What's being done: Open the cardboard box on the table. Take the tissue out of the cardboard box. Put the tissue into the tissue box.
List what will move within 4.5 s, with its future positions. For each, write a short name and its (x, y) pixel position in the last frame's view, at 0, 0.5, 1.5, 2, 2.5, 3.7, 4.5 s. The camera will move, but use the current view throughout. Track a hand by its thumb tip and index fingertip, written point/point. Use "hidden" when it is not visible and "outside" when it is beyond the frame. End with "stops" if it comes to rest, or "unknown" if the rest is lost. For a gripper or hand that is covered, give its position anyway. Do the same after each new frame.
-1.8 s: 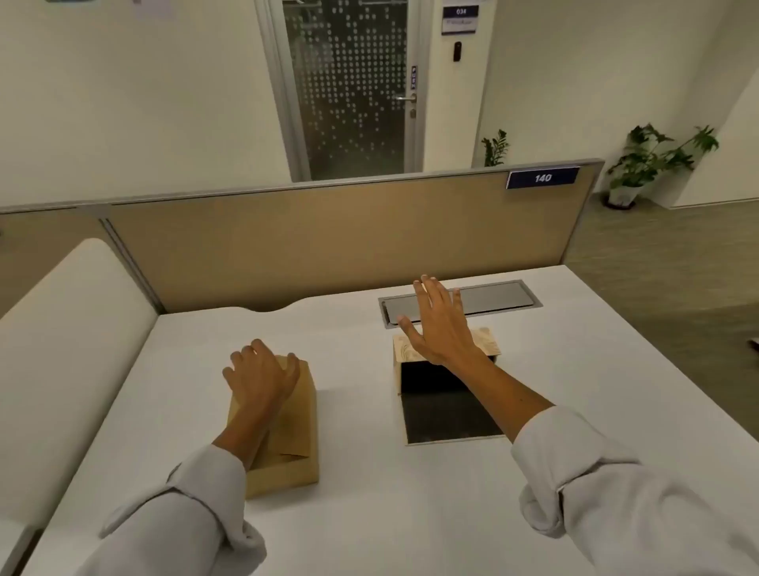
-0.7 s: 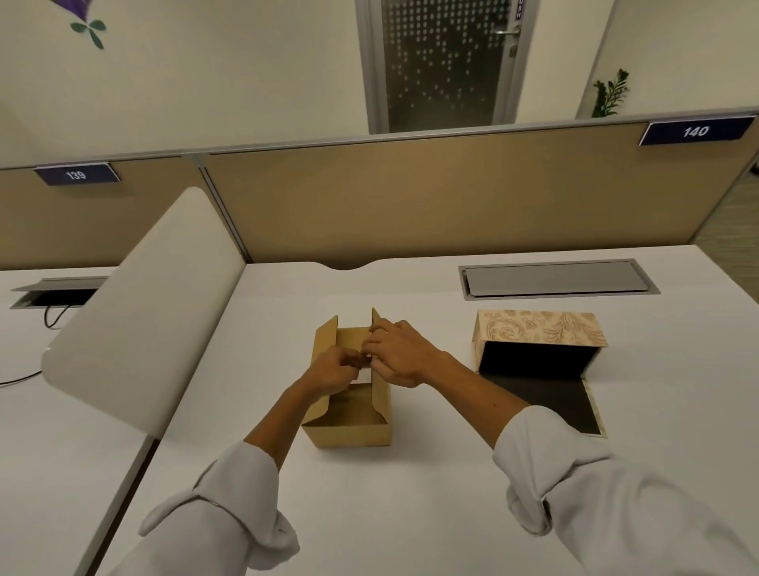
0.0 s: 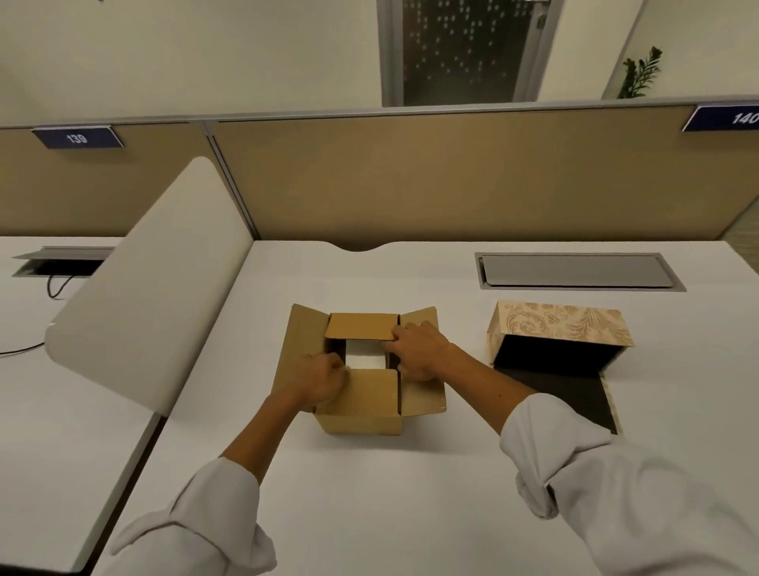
stack of white tissues: (365, 355) (365, 355) (363, 365) (358, 366) (355, 355) (454, 360) (550, 401)
left hand: (344, 365)/(341, 379) (355, 439)/(333, 398) (345, 421)/(328, 422) (345, 426)/(329, 422) (349, 431)/(326, 379) (452, 342)/(437, 330) (551, 391)/(500, 378)
right hand: (397, 361)/(386, 342) (394, 344)/(384, 303) (359, 373)/(371, 372) (347, 370)/(369, 367) (341, 351)/(362, 349) (487, 369)/(494, 347) (639, 428)/(600, 409)

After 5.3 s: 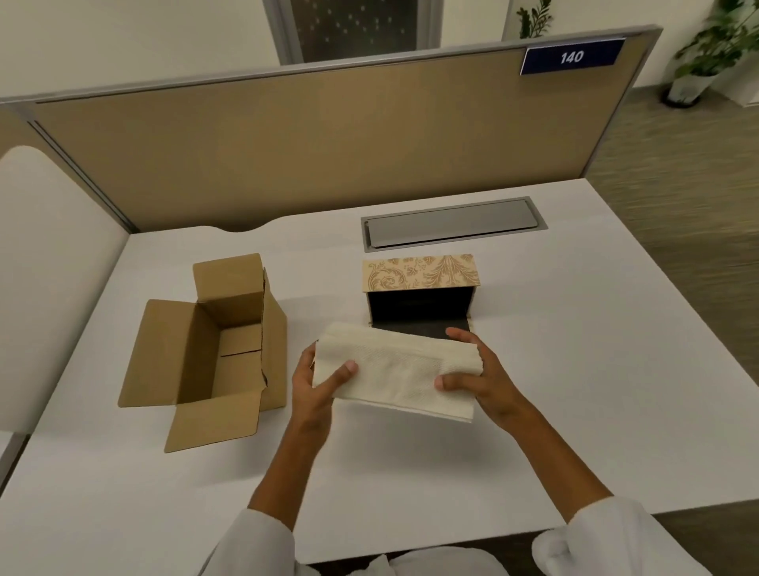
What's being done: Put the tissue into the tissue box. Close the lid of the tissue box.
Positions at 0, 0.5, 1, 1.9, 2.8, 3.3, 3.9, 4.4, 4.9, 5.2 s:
stack of white tissues: (397, 372) (386, 385) (386, 390) (426, 302) (424, 303) (425, 302) (425, 301) (425, 310) (423, 297) (420, 303)
left hand: (354, 362)/(334, 340) (367, 424)/(346, 381) (376, 436)/(347, 380) (391, 311)/(391, 315) (397, 334)/(373, 326) (398, 328)/(374, 333) (397, 335)/(374, 336) (400, 351)/(361, 337) (430, 378)/(421, 349) (431, 385)/(429, 334)
right hand: (437, 388)/(443, 336) (422, 418)/(429, 360) (420, 426)/(437, 355) (458, 318)/(453, 320) (462, 312)/(477, 316) (455, 269)/(470, 260) (438, 282)/(450, 244) (444, 305)/(445, 262) (425, 308)/(418, 273) (422, 305)/(414, 277)

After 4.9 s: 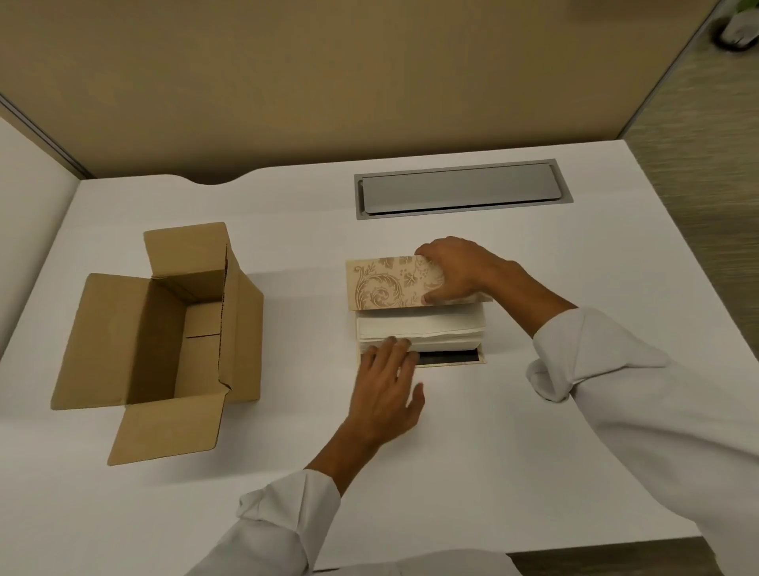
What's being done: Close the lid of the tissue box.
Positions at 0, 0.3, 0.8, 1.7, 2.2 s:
beige patterned tissue box: (415, 293) (420, 292) (419, 305) (414, 313) (419, 328)
left hand: (423, 385)/(414, 351) (423, 388)/(425, 330) (430, 400)/(428, 338) (440, 372)/(427, 306) (440, 418)/(430, 355)
right hand: (422, 301)/(418, 256) (419, 296)/(412, 259) (388, 296)/(401, 294) (353, 273)/(393, 305) (356, 308)/(396, 326)

